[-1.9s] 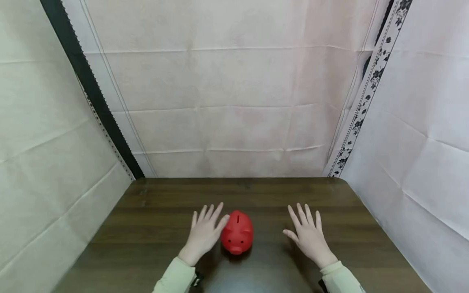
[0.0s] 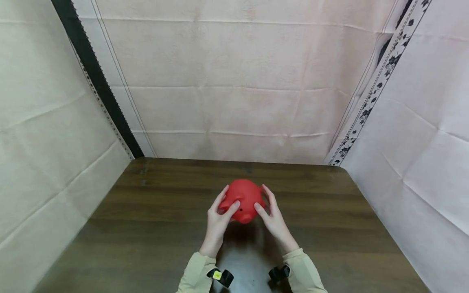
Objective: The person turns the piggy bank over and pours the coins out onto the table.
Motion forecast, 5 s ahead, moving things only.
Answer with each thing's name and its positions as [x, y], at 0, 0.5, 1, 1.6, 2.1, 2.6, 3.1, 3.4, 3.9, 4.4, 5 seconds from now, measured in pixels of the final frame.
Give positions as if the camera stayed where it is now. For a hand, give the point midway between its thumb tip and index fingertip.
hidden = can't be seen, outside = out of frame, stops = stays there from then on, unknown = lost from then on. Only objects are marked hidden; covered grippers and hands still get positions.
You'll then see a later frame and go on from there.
red piggy bank: [243, 201] [245, 194] [249, 198] [247, 205] [246, 207] [245, 209] [245, 209] [244, 208] [244, 209] [247, 212] [249, 211]
round black stopper: hidden hidden [257, 187] [249, 195] [247, 197] [246, 199] [246, 199] [246, 198] [247, 199] [249, 203] [250, 201]
left hand: [231, 194] [230, 193] [234, 199] [233, 202] [232, 204] [232, 205] [231, 205] [231, 204] [231, 204] [234, 207] [235, 207]
right hand: [257, 195] [256, 199] [258, 199] [252, 205] [253, 203] [246, 200] [245, 200] [244, 199] [245, 200] [247, 203] [249, 202]

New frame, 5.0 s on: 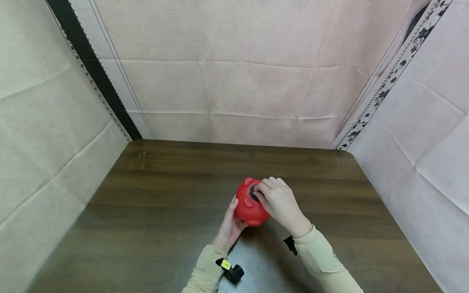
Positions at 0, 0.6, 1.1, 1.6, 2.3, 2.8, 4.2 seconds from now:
round black stopper: [255, 193] [258, 202] [261, 205] [264, 191] [284, 205] [286, 215] hidden
right hand: [253, 194] [254, 201] [258, 203] [263, 190] [284, 204] [289, 212] [236, 207]

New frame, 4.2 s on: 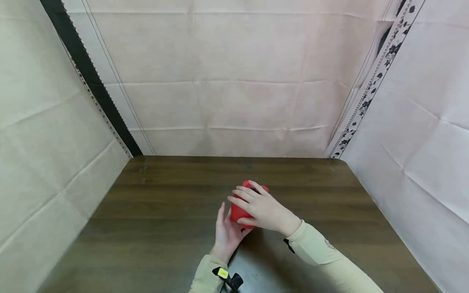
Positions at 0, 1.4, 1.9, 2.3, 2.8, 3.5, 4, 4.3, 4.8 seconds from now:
red piggy bank: [248, 204] [242, 190] [243, 189] [245, 200] [244, 203] [246, 198] [246, 191] [250, 179] [245, 188]
left hand: [231, 202] [236, 192] [236, 194] [239, 200] [238, 202] [241, 197] [241, 188] stops
right hand: [233, 210] [249, 189] [252, 193] [250, 196] [250, 197] [250, 192] [251, 183] stops

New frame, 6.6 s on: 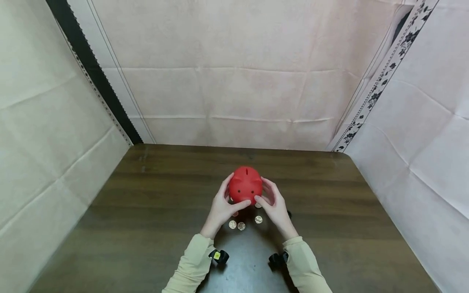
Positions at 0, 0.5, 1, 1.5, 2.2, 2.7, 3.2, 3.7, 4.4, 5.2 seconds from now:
red piggy bank: [245, 186] [252, 188] [252, 190] [250, 194] [250, 193] [243, 184] [243, 189] [241, 187] [228, 191] [240, 194]
left hand: [240, 187] [243, 190] [243, 192] [242, 196] [242, 196] [238, 184] [229, 185] [227, 182] [220, 192] [230, 193]
right hand: [256, 188] [261, 190] [262, 192] [261, 195] [261, 194] [254, 191] [256, 198] [281, 217] [285, 215] [286, 213]

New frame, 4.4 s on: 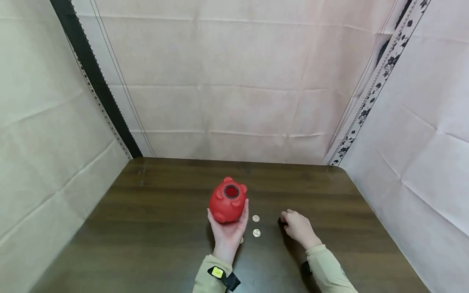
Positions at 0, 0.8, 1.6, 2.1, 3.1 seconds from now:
red piggy bank: [228, 201] [241, 204] [227, 190] [237, 200] [247, 191]
left hand: [220, 202] [230, 203] [215, 189] [226, 194] [232, 183]
right hand: [284, 225] [285, 223] [281, 225] [270, 212] [258, 198]

